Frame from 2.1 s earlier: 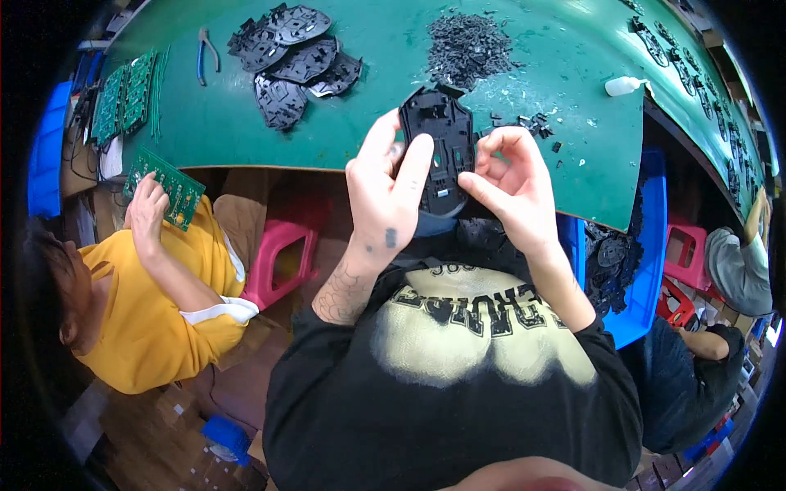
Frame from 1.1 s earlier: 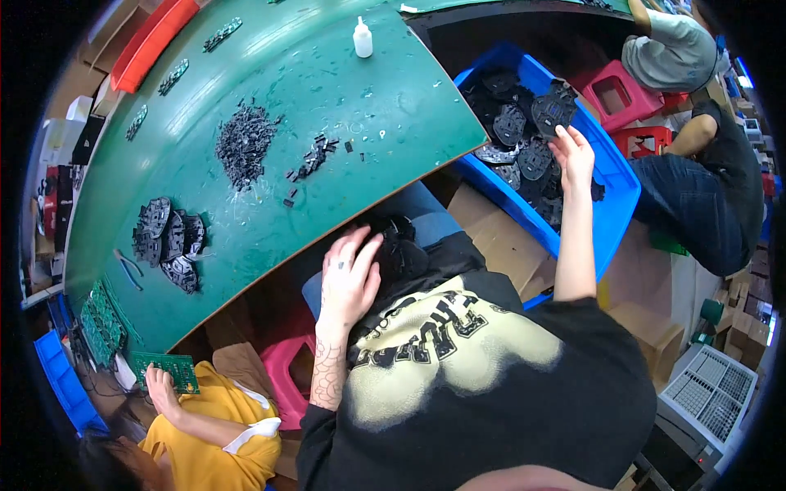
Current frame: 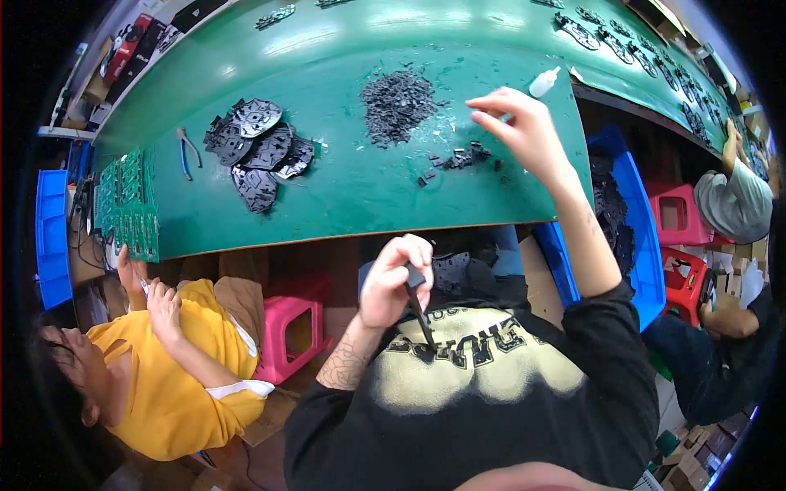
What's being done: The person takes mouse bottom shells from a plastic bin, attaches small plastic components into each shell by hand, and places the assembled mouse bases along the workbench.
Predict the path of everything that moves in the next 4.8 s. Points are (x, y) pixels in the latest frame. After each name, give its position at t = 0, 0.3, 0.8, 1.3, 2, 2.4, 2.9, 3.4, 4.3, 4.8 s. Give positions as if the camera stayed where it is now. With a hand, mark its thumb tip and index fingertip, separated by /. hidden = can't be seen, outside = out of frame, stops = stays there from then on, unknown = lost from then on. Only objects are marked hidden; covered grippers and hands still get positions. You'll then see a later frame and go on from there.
black mouse bottom shell: (418, 307) (418, 321) (406, 257) (420, 245) (433, 247) (637, 218) (611, 208) hidden hidden hidden
black mouse bottom shell: hidden hidden hidden hidden hidden hidden hidden (443, 274) (415, 320) (433, 225)
left hand: (409, 277)/(416, 268) (426, 328)/(436, 268) (404, 261)/(405, 227) (413, 242)/(411, 205) (431, 245)/(424, 210) (439, 279)/(449, 253) (458, 292)/(467, 257) (445, 298)/(442, 287) (420, 315)/(425, 300) (414, 209)/(412, 191)
right hand: (479, 118)/(475, 108) (453, 107)/(453, 100) (485, 234)/(480, 227) (458, 272)/(458, 259) (458, 268)/(456, 243) (630, 235)/(629, 225) (622, 214)/(623, 217) (573, 134)/(565, 118) (519, 195)/(516, 185) (475, 247)/(472, 237)

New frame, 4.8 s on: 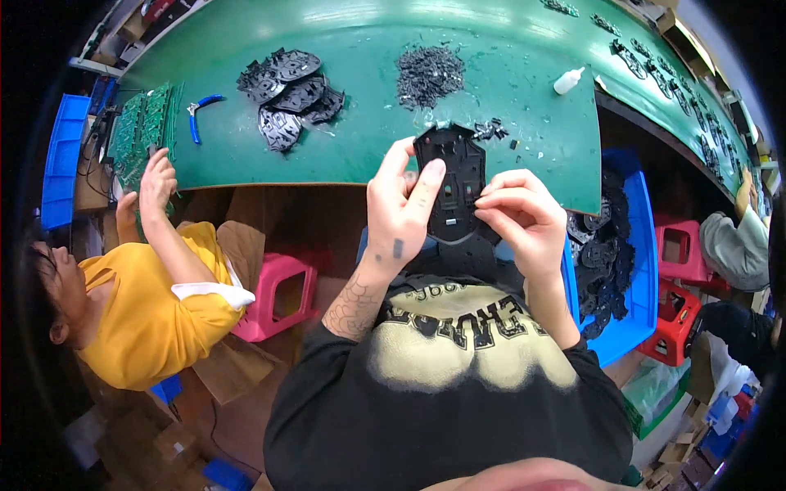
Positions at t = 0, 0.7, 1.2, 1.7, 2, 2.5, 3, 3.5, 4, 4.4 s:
black mouse bottom shell: (450, 182) (452, 186) (592, 237) hidden hidden hidden hidden hidden hidden hidden
black mouse bottom shell: hidden hidden hidden hidden hidden (408, 250) (401, 179) (416, 152) (419, 156) (505, 193)
left hand: (434, 162)/(435, 147) (438, 168)/(437, 153) (455, 253)/(471, 228) (469, 229)/(454, 181) (451, 235)/(445, 217) (409, 243)/(404, 234) (380, 170)/(370, 142) (403, 143)/(391, 109) (409, 147)/(395, 112) (456, 214)/(452, 147)
right hand: (486, 211)/(485, 199) (472, 218)/(476, 195) (597, 242)/(598, 229) (614, 223)/(610, 232) (642, 182)/(638, 188) (468, 97)/(475, 93) (480, 111)/(481, 106) (462, 178)/(457, 167) (453, 186)/(452, 178) (521, 216)/(523, 197)

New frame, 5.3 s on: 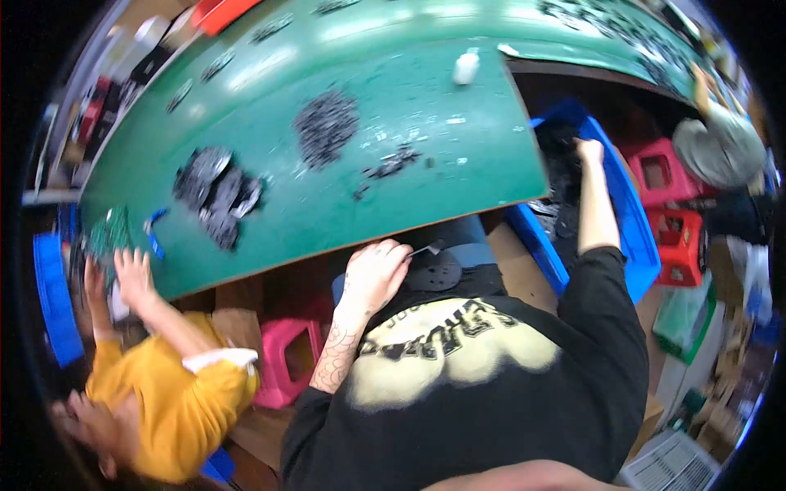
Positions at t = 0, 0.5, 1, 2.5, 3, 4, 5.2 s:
black mouse bottom shell: (418, 253) (361, 250) (345, 244) (362, 215) (611, 164) hidden hidden
black mouse bottom shell: (436, 273) (436, 273) (436, 273) (436, 273) (436, 273) (407, 327) (320, 182)
left hand: (407, 261)/(408, 250) (357, 263)/(339, 242) (337, 255)/(317, 233) (353, 223)/(333, 198) (425, 294)/(440, 277) (372, 327)/(391, 325) (299, 179)/(291, 166)
right hand: (581, 141)/(588, 144) (380, 121)/(384, 114) (363, 128)/(365, 121) (388, 229)/(384, 206) (608, 186)/(607, 175) (602, 234)/(602, 238) (347, 184)/(345, 172)

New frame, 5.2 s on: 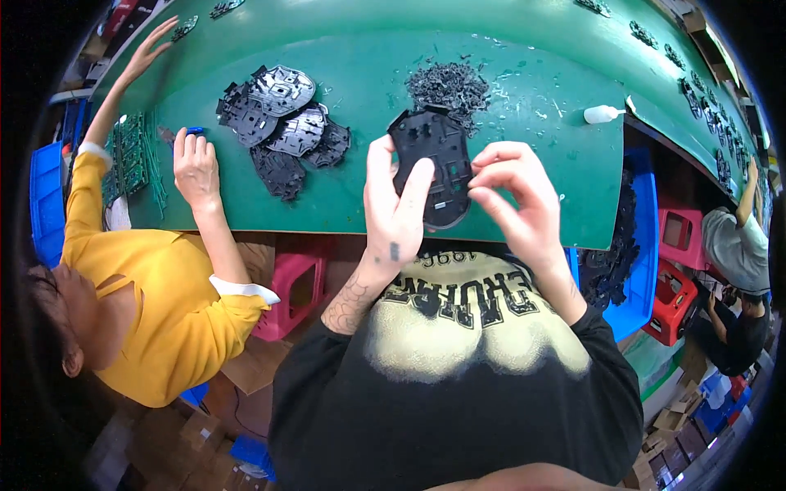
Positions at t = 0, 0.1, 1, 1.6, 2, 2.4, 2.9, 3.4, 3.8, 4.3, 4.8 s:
black mouse bottom shell: (435, 167) (440, 164) (450, 169) (638, 229) hidden hidden hidden hidden hidden hidden hidden
black mouse bottom shell: (282, 91) (282, 91) (282, 91) (282, 91) (282, 91) (282, 91) (290, 86) (404, 107) (433, 102) (445, 120) (471, 121)
small black plastic component: hidden hidden hidden hidden hidden hidden (512, 139) (446, 96) (494, 83) (520, 101) (492, 124)
left hand: (422, 162)/(410, 138) (429, 158)/(418, 135) (445, 166)/(429, 140) (498, 475)/(638, 363) (286, 452)/(494, 332) (288, 67)/(265, 44) (274, 73)/(254, 62) (405, 82)/(385, 42) (427, 72)/(408, 43) (444, 92)/(429, 66) (477, 102)/(469, 66)
right hand: (476, 190)/(481, 180) (470, 200)/(474, 189) (474, 203)/(469, 182) (633, 237)/(636, 238) (621, 233)/(626, 239) (544, 171)/(542, 155) (515, 148)/(518, 141) (451, 105)/(455, 99) (498, 92)/(491, 74) (531, 105)/(520, 91) (498, 132)/(499, 121)

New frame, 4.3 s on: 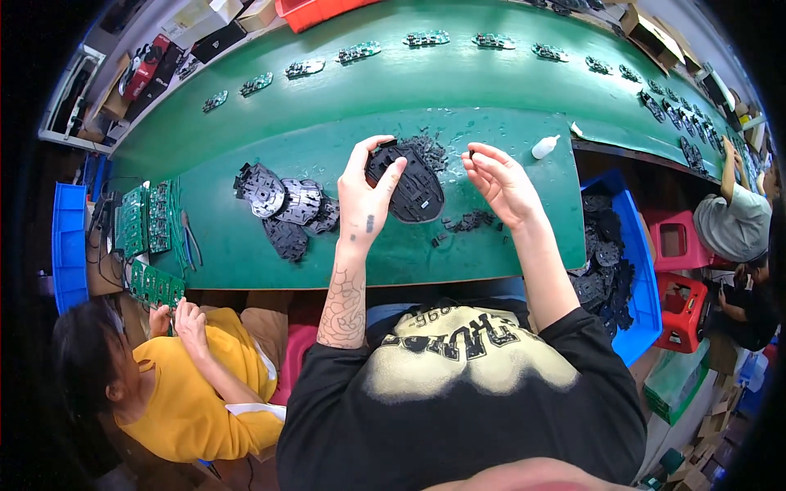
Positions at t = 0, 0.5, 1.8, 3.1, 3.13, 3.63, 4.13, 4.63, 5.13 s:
black mouse bottom shell: (408, 182) (428, 179) (618, 97) (625, 104) stops
black mouse bottom shell: (263, 191) (263, 191) (263, 191) (362, 216) (369, 219) (407, 225) (439, 218) (600, 96) (593, 96)
black mouse bottom shell: (298, 201) (298, 201) (298, 201) (298, 201) (298, 201) (298, 201) (298, 201) (298, 201) (319, 200)
small black plastic component: (470, 155) (446, 178) hidden hidden hidden hidden hidden hidden hidden
left hand: (403, 160)/(390, 141) (427, 162)/(417, 134) (231, 201)/(220, 198) (335, 197)/(319, 175) (346, 199)/(329, 175) (395, 209)/(380, 176) (436, 204)/(424, 160) (298, 218)/(312, 169) (299, 220)/(303, 175)
right hand: (478, 155)/(470, 146) (452, 184)/(451, 174) (629, 93)/(638, 99) (494, 206)/(485, 194) (488, 211)/(478, 195) (450, 223)/(448, 212) (458, 222)/(457, 195) (599, 89)/(605, 90) (609, 88)/(610, 85)

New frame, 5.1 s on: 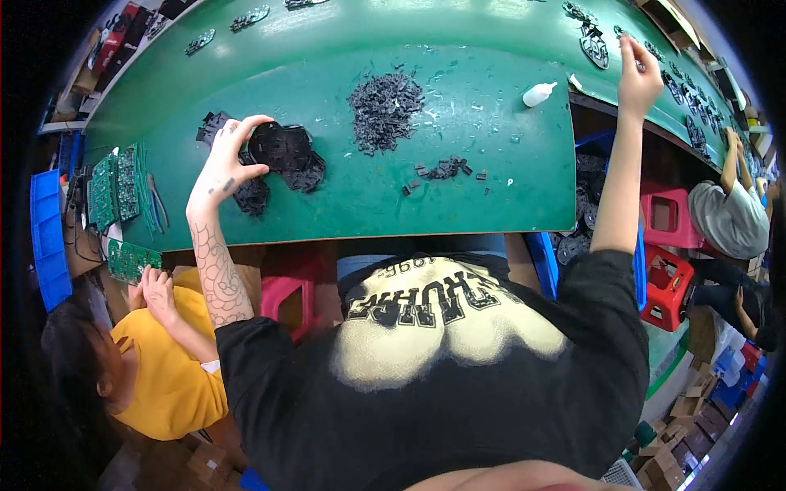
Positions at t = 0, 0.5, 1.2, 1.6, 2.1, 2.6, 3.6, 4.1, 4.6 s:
black mouse bottom shell: (281, 147) (247, 129) (394, 161) (407, 156) (453, 117) (403, 127) (372, 188) (389, 181) (398, 180)
small black plastic component: hidden (479, 176) (416, 161) (473, 141) (527, 125) (512, 141) hidden hidden hidden
left hand: (262, 170)/(266, 121) (258, 148)/(240, 127) (422, 187)/(389, 145) (421, 178)/(393, 141) (430, 129)/(439, 115) (425, 156)/(400, 118) (370, 186)/(366, 152) (387, 180)/(386, 150) (394, 179)/(393, 151)
right hand: (618, 47)/(619, 44) (487, 179)/(484, 169) (424, 164)/(426, 152) (432, 147)/(436, 130) (528, 128)/(529, 117) (520, 153)/(518, 144) (474, 147)/(471, 139) (441, 201)/(432, 189) (432, 210)/(426, 199)

